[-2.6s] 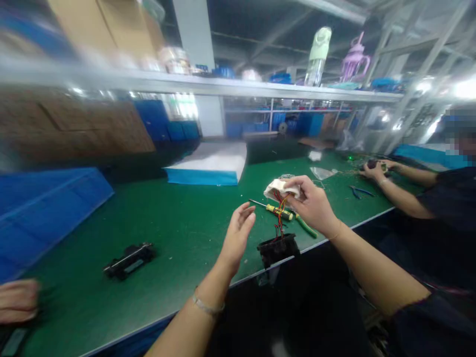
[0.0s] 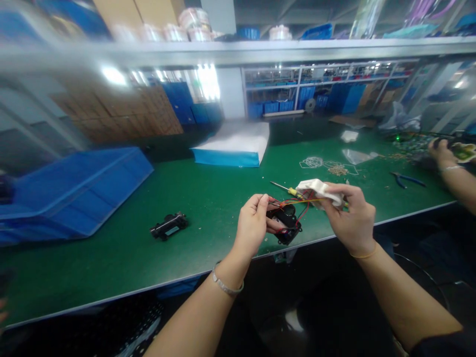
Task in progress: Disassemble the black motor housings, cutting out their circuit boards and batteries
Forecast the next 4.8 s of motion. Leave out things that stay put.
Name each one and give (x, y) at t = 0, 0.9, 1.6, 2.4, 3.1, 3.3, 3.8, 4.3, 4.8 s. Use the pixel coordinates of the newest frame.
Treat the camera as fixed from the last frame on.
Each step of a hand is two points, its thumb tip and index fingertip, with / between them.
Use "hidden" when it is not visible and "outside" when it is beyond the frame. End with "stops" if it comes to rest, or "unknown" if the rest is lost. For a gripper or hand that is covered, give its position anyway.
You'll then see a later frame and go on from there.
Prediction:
black motor housing with yellow wire: (283, 223) (278, 235) (268, 211) (261, 202) (258, 190) (257, 187) (254, 192) (253, 210) (260, 216)
circuit board in white plastic cover: (320, 192) (318, 185) (313, 195) (317, 235) (282, 232) (282, 232) (283, 224) (290, 233) (286, 228)
left hand: (269, 196)/(273, 202) (292, 235)/(276, 210) (279, 227)/(276, 227) (266, 215)/(270, 198) (267, 225)/(275, 195) (265, 223)/(276, 197) (264, 225)/(268, 191) (274, 232)/(262, 201) (274, 231)/(272, 230)
right hand: (320, 199)/(328, 190) (319, 188)/(320, 177) (314, 196)/(316, 187) (301, 222)/(296, 223) (282, 213)/(278, 205) (277, 210)/(276, 199) (287, 215)/(281, 210) (275, 210)/(274, 212) (272, 212)/(273, 215)

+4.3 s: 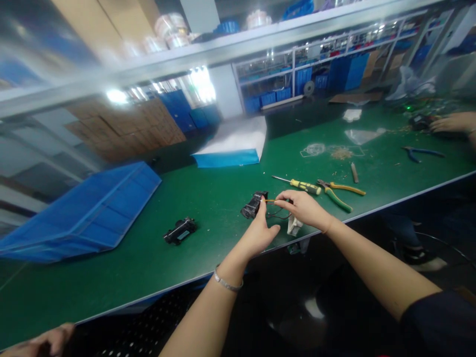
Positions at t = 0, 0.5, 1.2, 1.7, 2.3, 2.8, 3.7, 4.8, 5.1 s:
black motor housing with yellow wire: (254, 206) (260, 212) (267, 218) (267, 215) (265, 214) (265, 220) (267, 223) (268, 219) (268, 218)
circuit board in white plastic cover: (295, 224) (291, 220) (287, 209) stops
green and yellow cutting pliers: (338, 192) (338, 192) (338, 192) (334, 188) (328, 204) (294, 239) (290, 239) (290, 237) (291, 235)
left hand: (278, 225)/(263, 197) (276, 225)/(275, 224) (273, 215)/(272, 215) (273, 215)/(272, 215) (272, 214)/(272, 215) (273, 213)/(274, 214) (273, 216)/(276, 215) stops
right hand: (276, 203)/(276, 206) (274, 206)/(276, 209) (289, 212)/(285, 208) (329, 198)/(337, 185) (331, 201)/(322, 206) (301, 239)/(291, 236) (295, 234)/(287, 234) (295, 233)/(287, 236) (289, 237)/(287, 246)

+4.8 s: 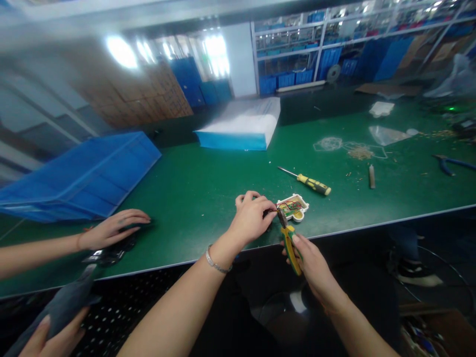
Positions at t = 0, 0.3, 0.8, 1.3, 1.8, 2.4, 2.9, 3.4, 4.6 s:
black motor housing with yellow wire: (266, 215) (267, 213) (268, 215) (268, 215) (267, 214) (269, 213) (263, 211) (249, 209) (276, 208)
circuit board in white plastic cover: (293, 208) (293, 208) (293, 208) (293, 208) (293, 208) (293, 208) (289, 209) (327, 218) (329, 207)
small pale pink battery with wires: hidden hidden hidden hidden hidden hidden hidden (254, 211) (280, 208)
green and yellow cutting pliers: (289, 241) (290, 239) (290, 240) (290, 237) (294, 239) (357, 195) (372, 199) stops
left hand: (275, 214)/(276, 212) (276, 213)/(276, 212) (276, 213)/(278, 212) (278, 215)/(279, 213) (276, 213)/(277, 213) (276, 224)/(276, 202) (272, 229)/(263, 192) (259, 232)/(250, 200) (286, 230)/(280, 197)
right hand: (295, 236)/(284, 236) (287, 239)/(283, 246) (287, 238)/(283, 243) (286, 241)/(285, 246) (291, 245)/(285, 245) (353, 198)/(364, 188) (283, 219)/(283, 197) (319, 227)/(318, 204) (282, 216)/(285, 223)

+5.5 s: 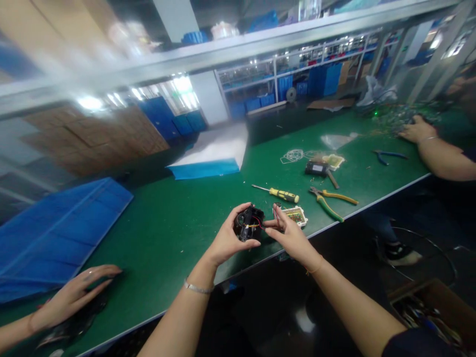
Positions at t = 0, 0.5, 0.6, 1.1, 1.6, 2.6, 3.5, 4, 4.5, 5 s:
black motor housing with yellow wire: (248, 224) (246, 234) (252, 232) (228, 220) (237, 224) (238, 226) (237, 224) (234, 225) (158, 229) (155, 244)
circuit board in white plastic cover: (293, 217) (293, 217) (293, 217) (293, 217) (293, 217) (362, 238) hidden hidden hidden hidden
small pale pink battery with wires: (260, 228) (263, 229) (268, 227) (268, 229) (271, 229) (373, 207) hidden hidden hidden hidden
left hand: (262, 244)/(250, 206) (257, 240)/(260, 221) (254, 238)/(259, 222) (237, 226)/(233, 211) (245, 234)/(239, 214) (249, 237)/(241, 214) (247, 233)/(238, 212) (244, 233)/(235, 213) (178, 224)/(156, 220) (216, 221)/(201, 198)
right hand: (267, 228)/(275, 204) (261, 235)/(265, 242) (260, 235)/(266, 243) (264, 239)/(274, 250) (267, 240)/(279, 252) (429, 184)/(425, 220) unknown

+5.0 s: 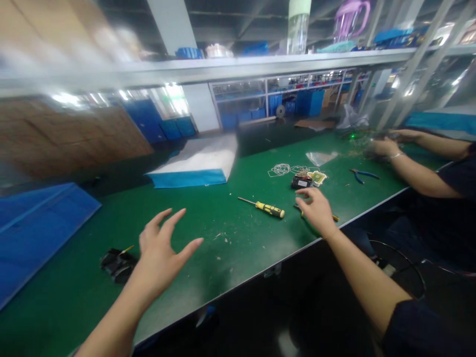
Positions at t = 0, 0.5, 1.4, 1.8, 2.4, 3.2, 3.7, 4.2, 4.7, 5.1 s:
black motor housing with white label: (301, 182) (302, 183) (212, 232) (228, 242) (227, 253) (220, 258) (225, 253) (221, 235) (226, 250) (224, 252)
circuit board in white plastic cover: (317, 178) (318, 177) (238, 232) (264, 262) (293, 239) (273, 243) (272, 238) (271, 235) (266, 239) (262, 242)
left hand: (197, 240)/(181, 214) (250, 272)/(252, 246) (231, 236)/(231, 227) (240, 254)/(246, 237) (221, 250)/(215, 244) (214, 251)/(216, 240) (217, 246)/(221, 231) (221, 244)/(219, 225) (240, 264)/(222, 260) (237, 264)/(217, 252)
right hand: (298, 201)/(296, 195) (306, 189)/(310, 182) (237, 274)/(235, 249) (260, 260)/(254, 251) (290, 246)/(293, 242) (271, 237)/(270, 227) (274, 235)/(273, 226) (275, 234)/(277, 224) (272, 235)/(274, 226) (296, 226)/(301, 213)

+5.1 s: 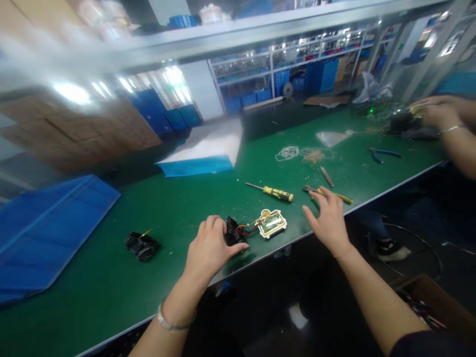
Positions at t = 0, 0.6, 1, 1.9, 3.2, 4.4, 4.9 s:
green and yellow cutting pliers: (323, 196) (315, 201) (273, 256) (268, 261) (268, 257) (267, 251) (283, 239)
black motor housing with white label: (234, 232) (241, 230) (242, 234) stops
left hand: (247, 243)/(228, 232) (254, 230)/(242, 228) (241, 226)/(240, 228) (243, 232)/(244, 232) (239, 240)/(249, 235) (241, 239)/(251, 235) (246, 241)/(250, 227)
right hand: (305, 207)/(311, 194) (315, 207)/(313, 200) (274, 243)/(262, 254) (266, 260)/(257, 261) (266, 257)/(259, 258) (260, 259)/(261, 254) (276, 241)/(277, 238)

